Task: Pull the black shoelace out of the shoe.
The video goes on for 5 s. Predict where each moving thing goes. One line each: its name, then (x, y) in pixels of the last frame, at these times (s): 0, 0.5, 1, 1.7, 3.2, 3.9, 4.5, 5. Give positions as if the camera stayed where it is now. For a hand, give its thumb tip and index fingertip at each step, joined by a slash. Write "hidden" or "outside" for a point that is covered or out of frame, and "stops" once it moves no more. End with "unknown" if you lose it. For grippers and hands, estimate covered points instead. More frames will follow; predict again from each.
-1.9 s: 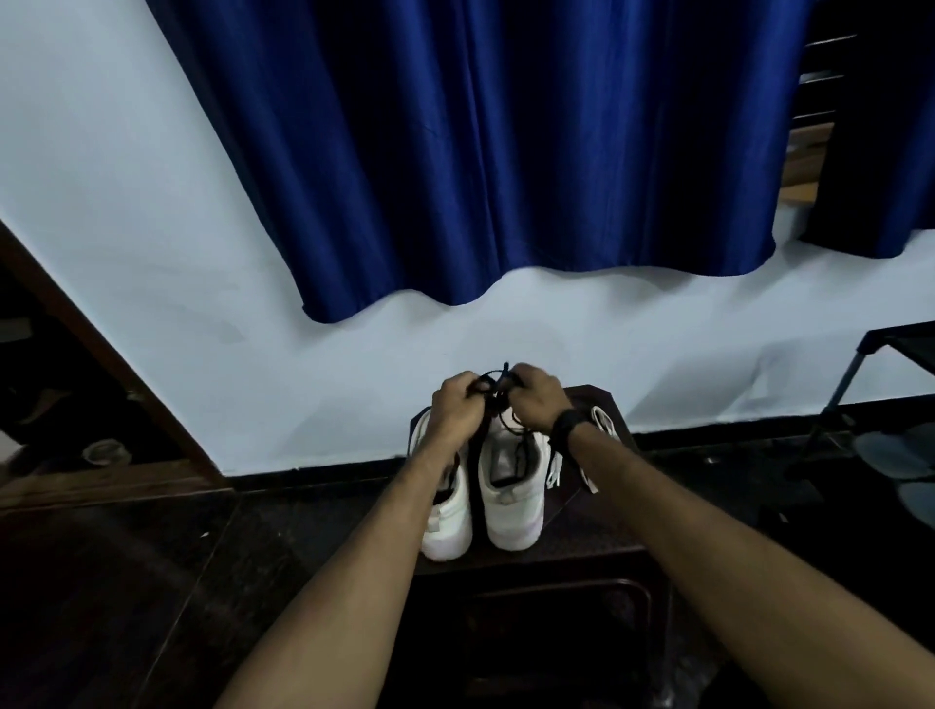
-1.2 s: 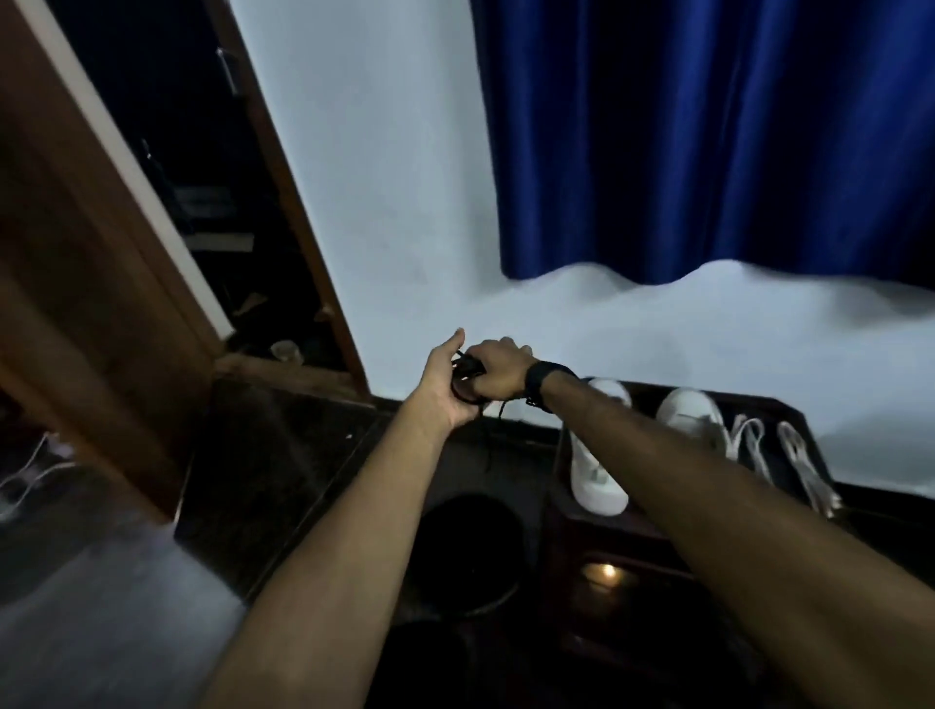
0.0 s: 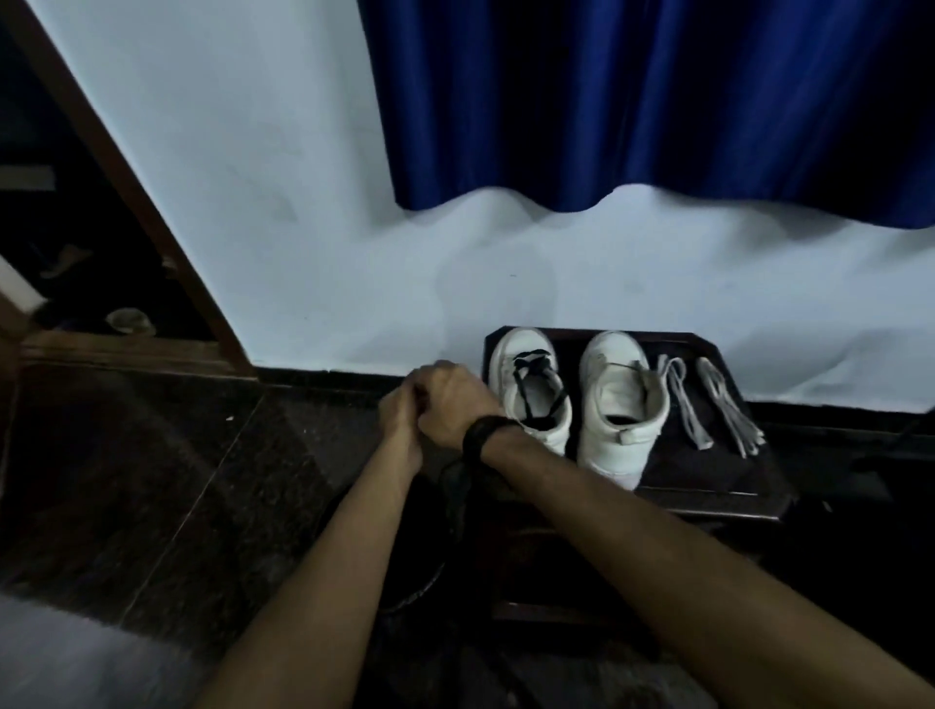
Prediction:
black shoelace: (532, 365) (533, 365) (516, 367) (535, 365) (525, 376) (516, 378) (530, 365) (538, 355)
white sneaker: (530, 392) (533, 422) stops
left hand: (422, 384)/(430, 391) (520, 378)/(510, 391) (487, 298)/(491, 310) (507, 309)/(470, 305) (506, 368)/(507, 373) (503, 370)/(502, 373) (499, 373)/(498, 376) (500, 377)/(500, 375)
right hand: (427, 411)/(416, 389) (547, 379)/(547, 360) (552, 374)/(559, 361) (577, 337)/(563, 334) (529, 370)/(536, 369) (521, 369)/(521, 370) (535, 351)/(531, 366) (545, 336)/(549, 362)

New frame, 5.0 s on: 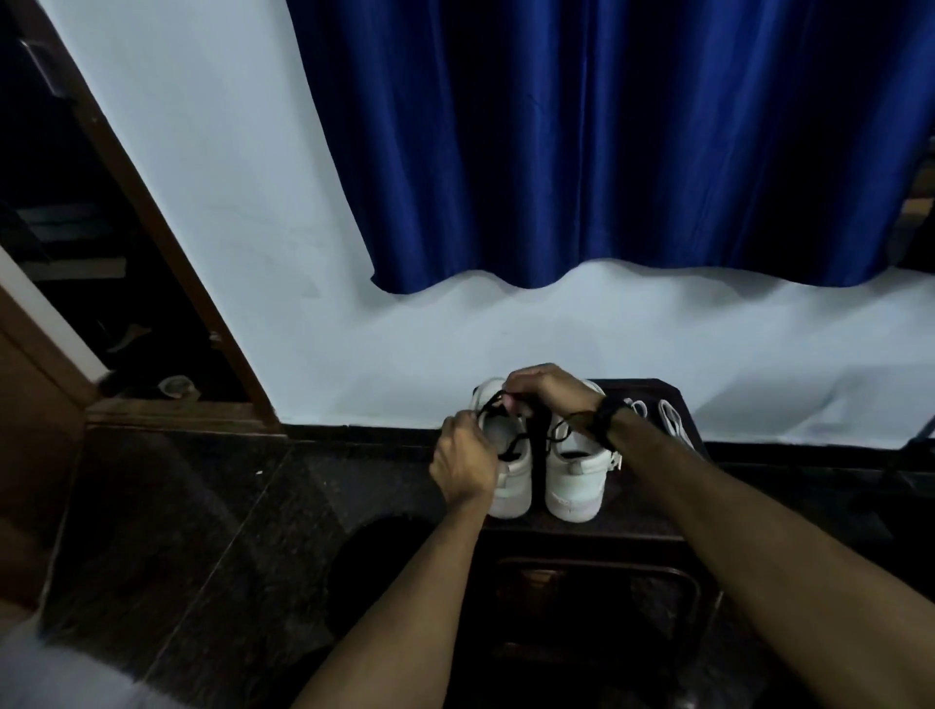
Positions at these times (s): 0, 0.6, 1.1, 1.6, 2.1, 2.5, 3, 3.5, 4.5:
black shoelace: (500, 403) (506, 387) (514, 414) (509, 411) (505, 429) (511, 414) (507, 414) (513, 411) (549, 373)
left hand: (472, 424)/(474, 422) (472, 422)/(473, 422) (475, 422)/(476, 420) (473, 424)/(476, 422) (482, 420)/(481, 417) (491, 416)/(499, 412) (488, 409)/(491, 410) (492, 413)/(499, 413) (508, 430)/(503, 417)
right hand: (498, 388)/(502, 408) (526, 359)/(521, 377) (542, 349)/(549, 371) (512, 380)/(505, 387) (511, 439)/(511, 444) (512, 411)/(512, 410) (518, 405)/(516, 401) (527, 421)/(525, 410) (568, 311)/(569, 318)

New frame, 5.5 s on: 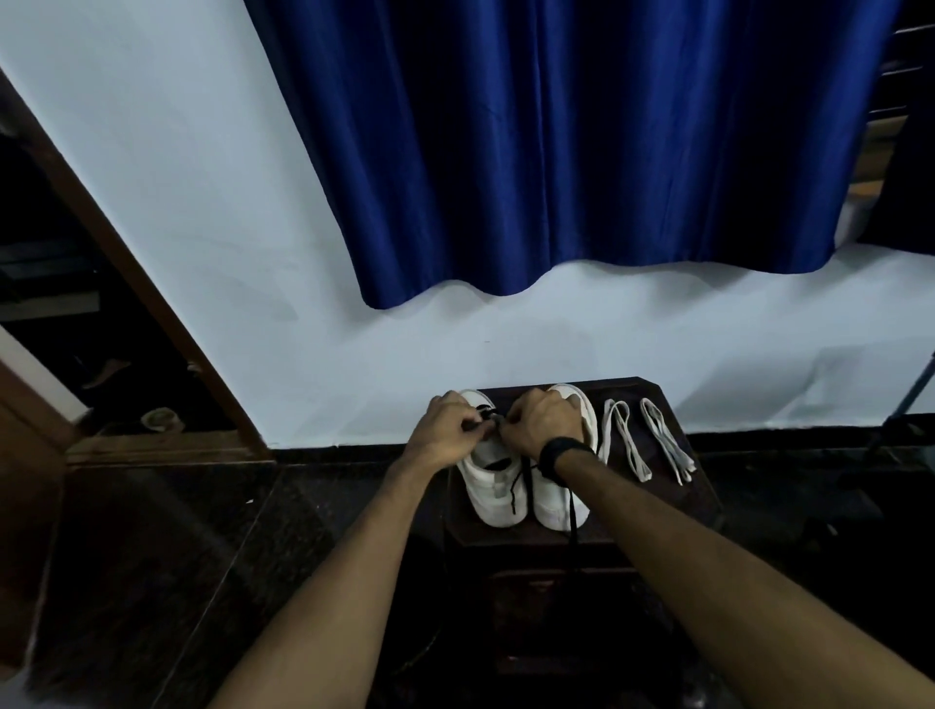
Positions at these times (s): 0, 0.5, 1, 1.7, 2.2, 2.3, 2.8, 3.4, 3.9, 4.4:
black shoelace: (485, 418) (473, 420) (471, 410) (492, 422) (483, 420) (493, 426) (471, 418) (486, 419) (484, 420) (531, 366)
left hand: (486, 423)/(480, 435) (447, 429)/(441, 425) (439, 394)/(445, 389) (473, 411)/(479, 418) (468, 418)/(467, 389) (484, 435)/(498, 419) (389, 385)/(392, 376) (477, 441)/(479, 428) (469, 444)/(477, 419) (484, 441)/(489, 414)
right hand: (496, 416)/(515, 418) (501, 416)/(522, 409) (503, 413)/(526, 409) (505, 418)/(526, 409) (514, 418)/(530, 411) (514, 418)/(527, 413) (506, 414)/(529, 412) (499, 415)/(490, 404) (499, 414)/(484, 417) (558, 329)/(535, 331)

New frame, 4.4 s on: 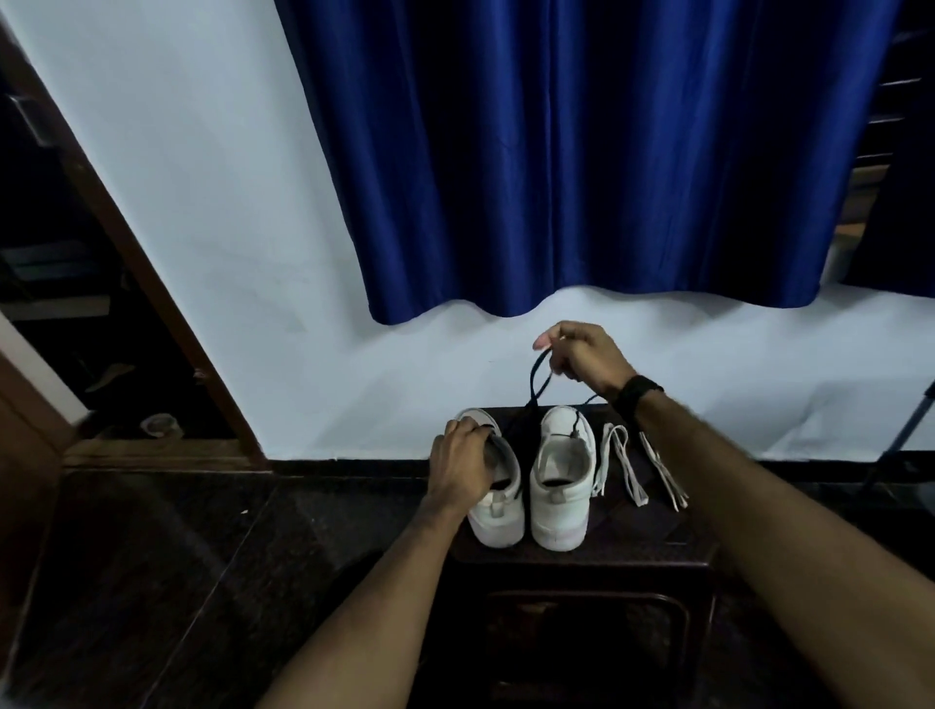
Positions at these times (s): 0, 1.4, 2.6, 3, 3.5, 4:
black shoelace: (533, 387) (489, 440) (478, 429) (500, 443) (476, 432) (490, 440)
left hand: (484, 459)/(490, 432) (475, 421)/(480, 438) (433, 407)/(441, 402) (500, 448)/(504, 439) (403, 403)/(416, 392) (487, 455)/(479, 433)
right hand: (560, 353)/(538, 353) (509, 435)/(527, 433) (515, 438)/(525, 439) stops

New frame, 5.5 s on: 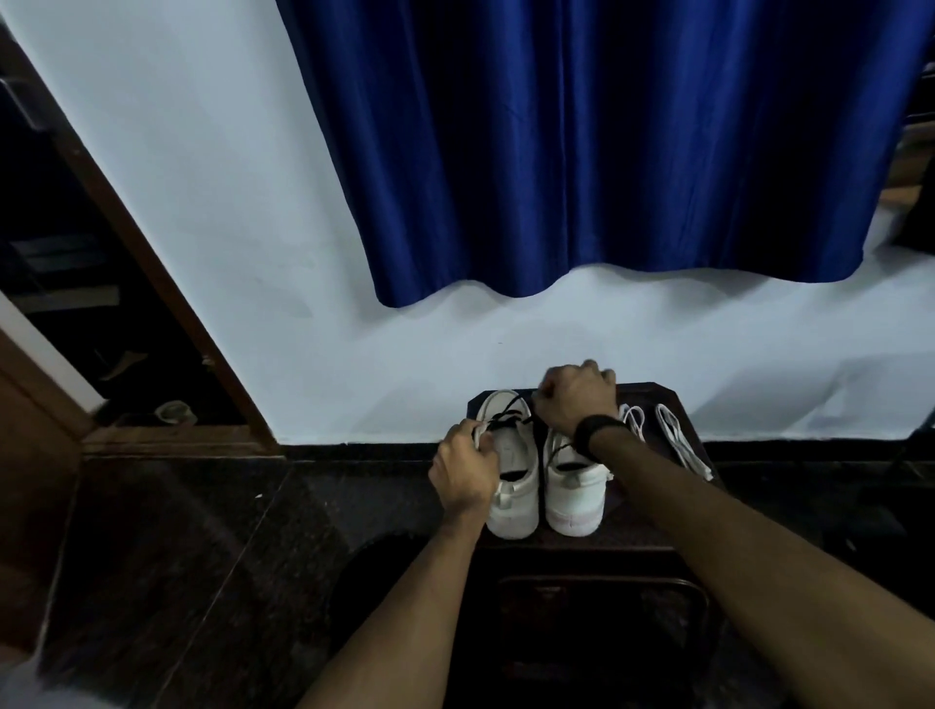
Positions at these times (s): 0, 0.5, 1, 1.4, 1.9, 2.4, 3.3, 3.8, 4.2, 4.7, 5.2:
black shoelace: (511, 414) (507, 411) (490, 432) (515, 396) (494, 425) (499, 415) (508, 417) (505, 416) (502, 413) (498, 394) (484, 409)
left hand: (482, 432)/(482, 428) (481, 437)/(482, 434) (480, 430)/(479, 434) (483, 438)/(483, 431) (482, 429)/(480, 436) (478, 441)/(481, 436) (488, 441)/(496, 422) (488, 409)/(487, 417) (503, 399)/(508, 400) (482, 357)/(488, 369) (429, 371)/(438, 384)
right hand: (540, 396)/(544, 389) (527, 393)/(517, 386) (496, 436)/(489, 426) (572, 372)/(560, 358) (507, 415)/(501, 412) (514, 419)/(503, 393) (519, 404)/(523, 394) (527, 418)/(525, 413) (528, 416)/(539, 421) (534, 418)/(543, 421) (533, 417)/(535, 420)

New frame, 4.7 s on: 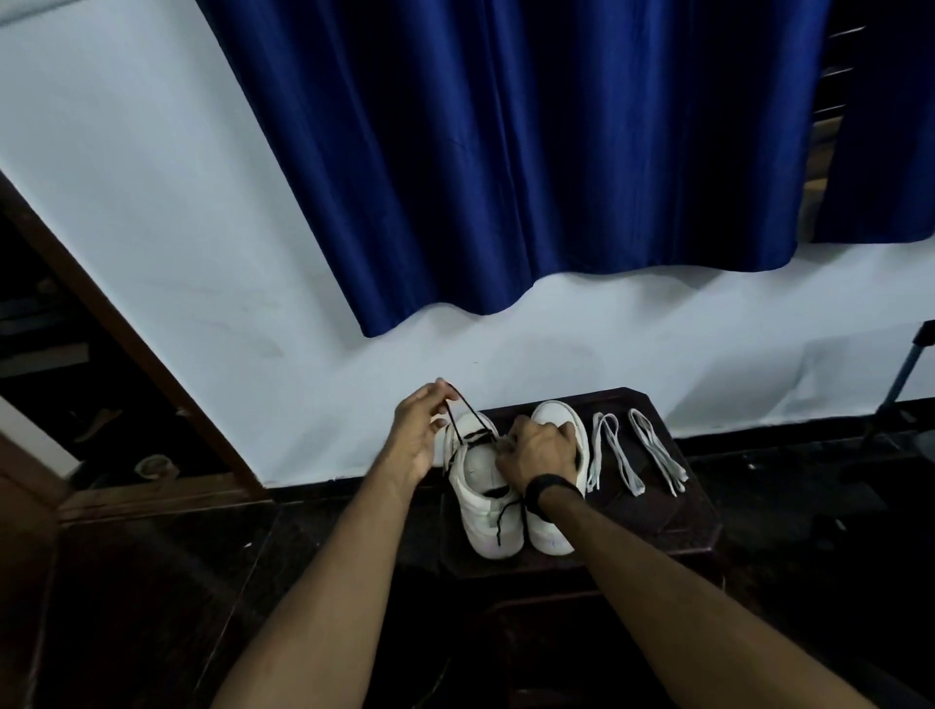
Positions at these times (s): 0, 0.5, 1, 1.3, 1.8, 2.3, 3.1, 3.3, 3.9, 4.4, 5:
black shoelace: (467, 420) (457, 435) (487, 440) (463, 431) (488, 437) (469, 442) (473, 455) (476, 438) (472, 445) (468, 450) (491, 420)
left hand: (448, 384)/(455, 396) (398, 403)/(409, 415) (483, 437)/(488, 436) (390, 393)/(395, 392) (477, 434)/(476, 440) (356, 407)/(364, 402) (458, 453)/(465, 453) stops
right hand: (507, 439)/(517, 440) (506, 438)/(509, 440) (508, 440)/(517, 436) (508, 438)/(518, 434) (508, 440)/(518, 434) (506, 439)/(520, 437) (484, 448)/(480, 439) (496, 428)/(492, 421) (478, 422)/(481, 426) (470, 451)/(458, 440) (518, 412)/(510, 387)

